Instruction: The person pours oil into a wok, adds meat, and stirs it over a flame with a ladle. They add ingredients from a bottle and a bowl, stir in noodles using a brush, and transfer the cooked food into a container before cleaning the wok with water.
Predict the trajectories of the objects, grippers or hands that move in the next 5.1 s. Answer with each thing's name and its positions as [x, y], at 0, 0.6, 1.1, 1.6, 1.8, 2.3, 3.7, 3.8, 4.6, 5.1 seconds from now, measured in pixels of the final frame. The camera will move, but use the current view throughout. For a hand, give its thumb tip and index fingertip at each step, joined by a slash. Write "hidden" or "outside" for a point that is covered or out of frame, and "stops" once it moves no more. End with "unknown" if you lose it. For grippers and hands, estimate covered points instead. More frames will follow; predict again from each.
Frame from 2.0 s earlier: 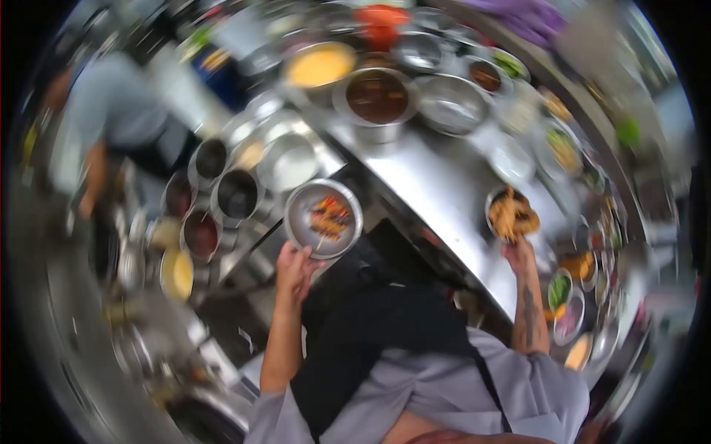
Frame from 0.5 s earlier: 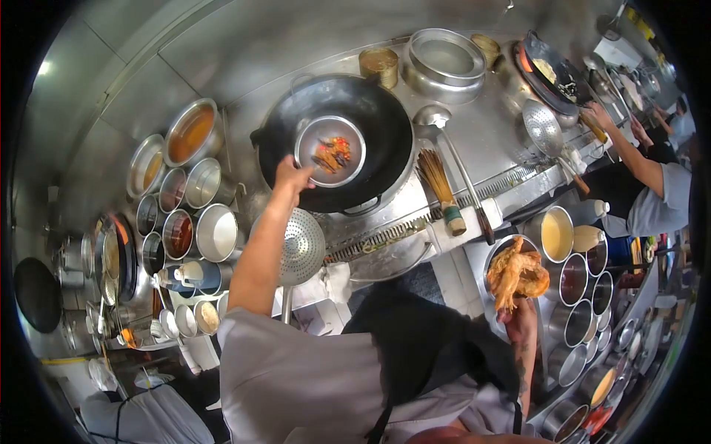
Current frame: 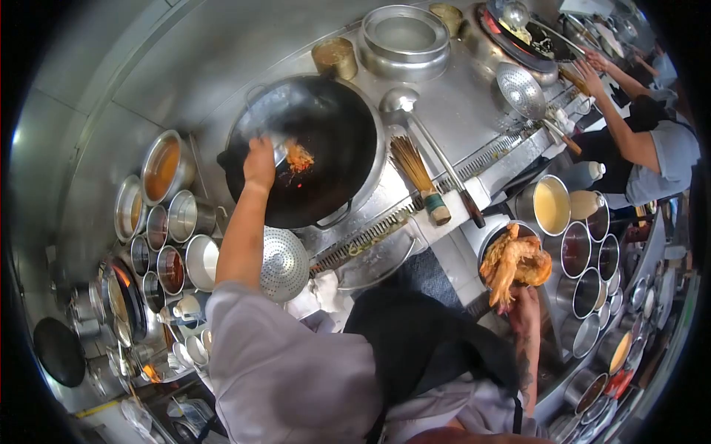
small steel seasoning bowl: [276, 151] [242, 144] [220, 191] [253, 173] [362, 183] [536, 343] hidden hidden hidden hidden
small steel meat bowl: [510, 255] [433, 170] [334, 108] [338, 108] [401, 175] [539, 342] hidden hidden hidden hidden
fried chicken pieces: [514, 264] [447, 175] [311, 154] [316, 159] stops
chopped chili and garlic: [298, 158] [289, 172] stops
long steel ladle with wooden grip: [428, 144] [428, 144] [428, 144] [428, 144] [428, 144] [428, 144] [428, 144] [428, 144] [430, 144] [439, 103]
white cloth: [324, 291] [324, 291] [324, 291] [324, 291] [324, 291] hidden hidden hidden [311, 292] [329, 227]
left hand: [267, 150]/[263, 142] [232, 168]/[222, 147] [216, 215]/[198, 198] [246, 198]/[237, 189] [352, 203]/[348, 192] [528, 344]/[530, 338] [403, 281]/[398, 277] [350, 284]/[340, 274] [317, 294]/[311, 282] [300, 226]/[322, 216]
right hand: [516, 287]/[512, 288] [461, 194]/[452, 190] [356, 116]/[365, 114] [368, 129]/[367, 132] [445, 194]/[441, 191] [533, 427]/[530, 421] [587, 408]/[605, 395] [595, 440]/[616, 424] [461, 190]/[462, 181] [515, 160]/[509, 147]

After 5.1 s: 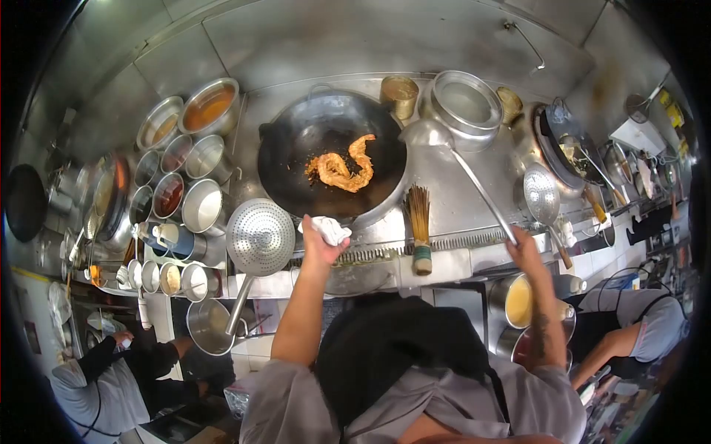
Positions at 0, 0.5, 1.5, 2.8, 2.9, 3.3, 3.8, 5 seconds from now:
fried chicken pieces: [345, 168] [327, 164] [330, 140] [322, 164] [319, 188] [325, 161] [371, 153] outside
black wok: [332, 155] [331, 156] [343, 208] [330, 188] [327, 187] [327, 206] [357, 208] outside
long steel ladle with wooden grip: [467, 172] [388, 200] [385, 182] [361, 209] [359, 223] [368, 215] [443, 254] outside
white cloth: [328, 230] [328, 224] [342, 294] [301, 253] [295, 244] [298, 289] [307, 316] outside
left hand: [305, 216]/[327, 217] [329, 214]/[332, 216] [343, 275]/[349, 277] [301, 252]/[308, 257] [295, 233]/[302, 239] [300, 273]/[305, 278] [316, 323]/[316, 317] outside
right hand: [507, 243]/[507, 231] [448, 240]/[438, 222] [450, 232]/[444, 221] [403, 288]/[402, 274] [403, 300]/[401, 282] [401, 293]/[403, 283] [408, 356]/[418, 344] outside

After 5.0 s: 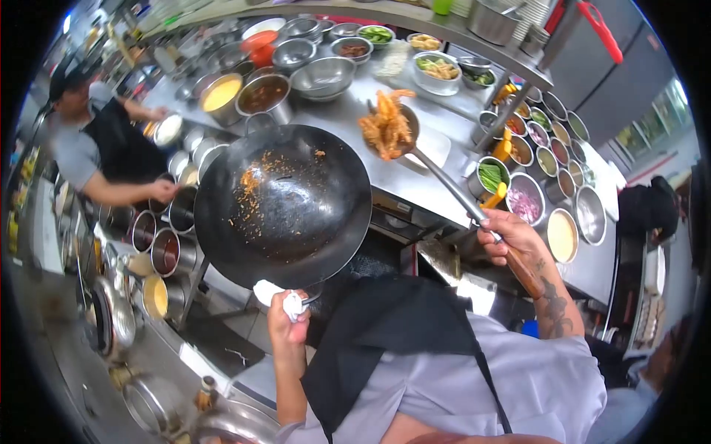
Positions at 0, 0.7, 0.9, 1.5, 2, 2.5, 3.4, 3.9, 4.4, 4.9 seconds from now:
fried chicken pieces: [388, 125] [429, 149] [429, 149] [429, 149] [429, 149] [429, 149] [429, 149] hidden hidden hidden
black wok: [283, 208] [299, 190] [299, 185] [328, 130] [331, 117] [325, 107] [192, 397] outside stops
long steel ladle with wooden grip: [444, 181] [467, 170] [469, 166] [424, 169] [457, 159] [485, 150] [178, 368] [190, 433] [160, 441] outside
white cloth: [282, 299] [285, 279] [286, 278] [311, 211] [319, 191] [315, 177] [250, 437] outside outside [358, 368]
left hand: [285, 291]/[292, 291] [289, 270]/[293, 272] [290, 274]/[297, 274] [318, 204]/[320, 205] [326, 184]/[329, 185] [321, 169]/[323, 171] [240, 438]/[241, 434] outside outside [344, 374]/[361, 377]
right hand: [484, 221]/[482, 219] [479, 233]/[485, 216] [483, 235]/[489, 215] [480, 209]/[470, 187] [511, 202]/[502, 181] [537, 203]/[530, 176] [248, 333]/[232, 332] [220, 406]/[219, 406] [168, 424]/[167, 423] [161, 438]/[162, 437]

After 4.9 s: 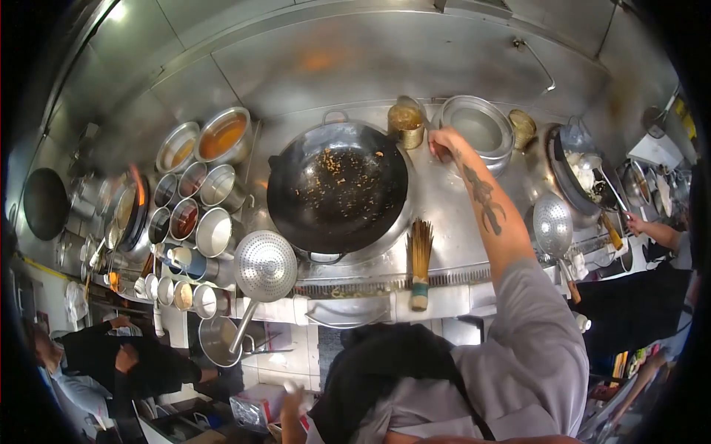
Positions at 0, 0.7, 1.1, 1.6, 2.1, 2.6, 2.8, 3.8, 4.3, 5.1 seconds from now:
long steel ladle with wooden grip: [425, 120] [499, 160] [482, 189] [286, 305] [297, 198] [503, 162] [493, 166] [351, 242] [445, 238] [330, 262]
white cloth: [292, 388] [298, 368] [287, 352] [271, 326] [281, 318] [280, 338] [284, 343] [319, 262] [325, 259] [262, 330]
bamboo wok brush: [420, 263] [420, 263] [420, 263] [420, 263] [420, 263] [420, 263] [420, 263] [420, 263] [420, 263] [415, 231]
left hand: [300, 378]/[287, 375] [309, 372]/[302, 376] [276, 336]/[297, 344] [254, 310]/[279, 316] [266, 303]/[289, 309] [263, 323]/[282, 324] [260, 326]/[281, 326] [325, 258]/[323, 255] [330, 254]/[326, 251] [270, 325]/[269, 322]
right hand: [431, 143]/[431, 145] [496, 171]/[495, 172] [509, 191]/[498, 187] [421, 289]/[396, 287] [392, 220]/[390, 204] [503, 186]/[507, 186] [499, 171]/[495, 173] [419, 251]/[413, 246] [460, 276]/[470, 260] [428, 263]/[416, 257]

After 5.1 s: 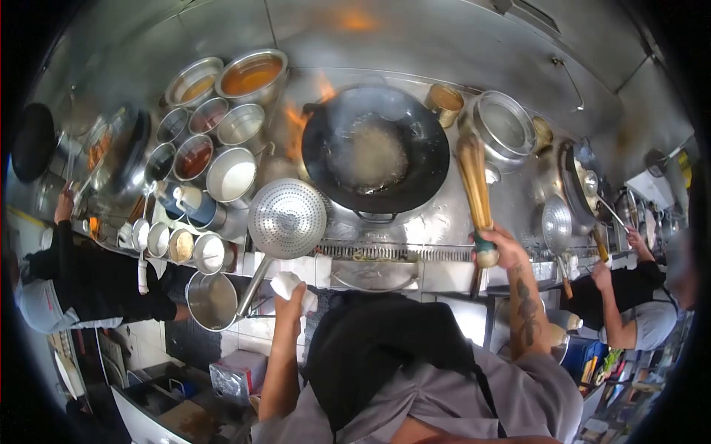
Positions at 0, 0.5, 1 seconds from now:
white cloth: [291, 290] [285, 318] [268, 319]
bamboo wok brush: [477, 200] [348, 157] [410, 177]
left hand: [303, 285]/[299, 281] [298, 317]/[289, 310] [281, 318]/[270, 308]
right hand: [492, 229]/[476, 223] [365, 171]/[367, 163] [431, 186]/[436, 180]

